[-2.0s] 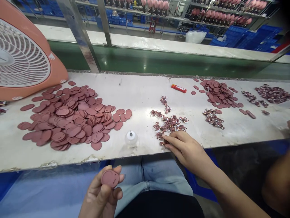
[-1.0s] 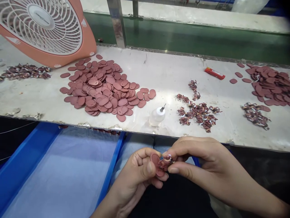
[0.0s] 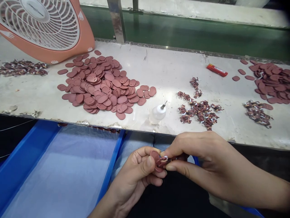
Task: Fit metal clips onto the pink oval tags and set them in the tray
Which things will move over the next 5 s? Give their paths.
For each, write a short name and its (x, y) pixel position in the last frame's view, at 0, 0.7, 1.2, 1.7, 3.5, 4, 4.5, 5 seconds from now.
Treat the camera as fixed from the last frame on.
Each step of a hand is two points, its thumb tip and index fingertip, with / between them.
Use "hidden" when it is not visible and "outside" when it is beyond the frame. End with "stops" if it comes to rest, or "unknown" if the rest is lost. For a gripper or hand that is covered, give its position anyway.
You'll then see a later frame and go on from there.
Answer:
pink oval tag: (156, 161) (153, 163) (153, 164) (153, 165) (59, 130) (58, 130) hidden hidden
small brown and white clip: (164, 161) (161, 172) (161, 171) (161, 171) (62, 129) (62, 129) hidden hidden
left hand: (155, 156)/(158, 160) (157, 166)/(157, 160) unknown
right hand: (169, 162)/(165, 169) (166, 172)/(159, 175) unknown

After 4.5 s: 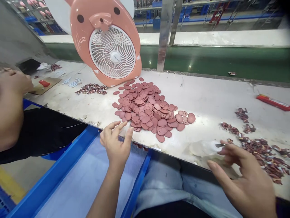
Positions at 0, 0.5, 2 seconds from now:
left hand: (131, 129)/(126, 124) (138, 118)/(135, 116) (207, 183)/(203, 169)
right hand: (211, 163)/(223, 145) (201, 155)/(203, 144) unknown

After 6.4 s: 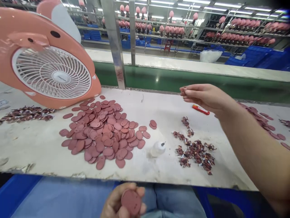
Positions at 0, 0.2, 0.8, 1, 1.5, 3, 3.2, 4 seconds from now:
small brown and white clip: (183, 91) (198, 172) outside outside outside outside outside outside
right hand: (178, 87)/(176, 88) (195, 168)/(192, 160) outside outside outside unknown

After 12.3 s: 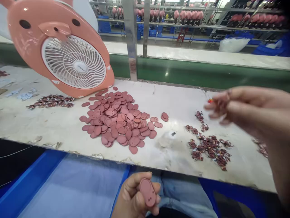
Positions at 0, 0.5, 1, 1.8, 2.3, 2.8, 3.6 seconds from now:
small brown and white clip: (221, 104) outside outside outside outside outside outside
right hand: (215, 103)/(208, 102) outside outside outside unknown

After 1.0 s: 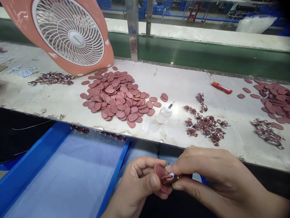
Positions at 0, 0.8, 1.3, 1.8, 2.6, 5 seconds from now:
pink oval tag: (161, 177) (158, 177) (158, 176) (156, 173) (149, 171) hidden
small brown and white clip: (170, 178) (168, 183) (169, 190) (166, 187) (154, 176) hidden
left hand: (161, 176)/(165, 167) (162, 176)/(163, 167) (163, 183)/(162, 167) (161, 177)/(160, 165) (144, 170)/(155, 162) (89, 143)/(90, 143)

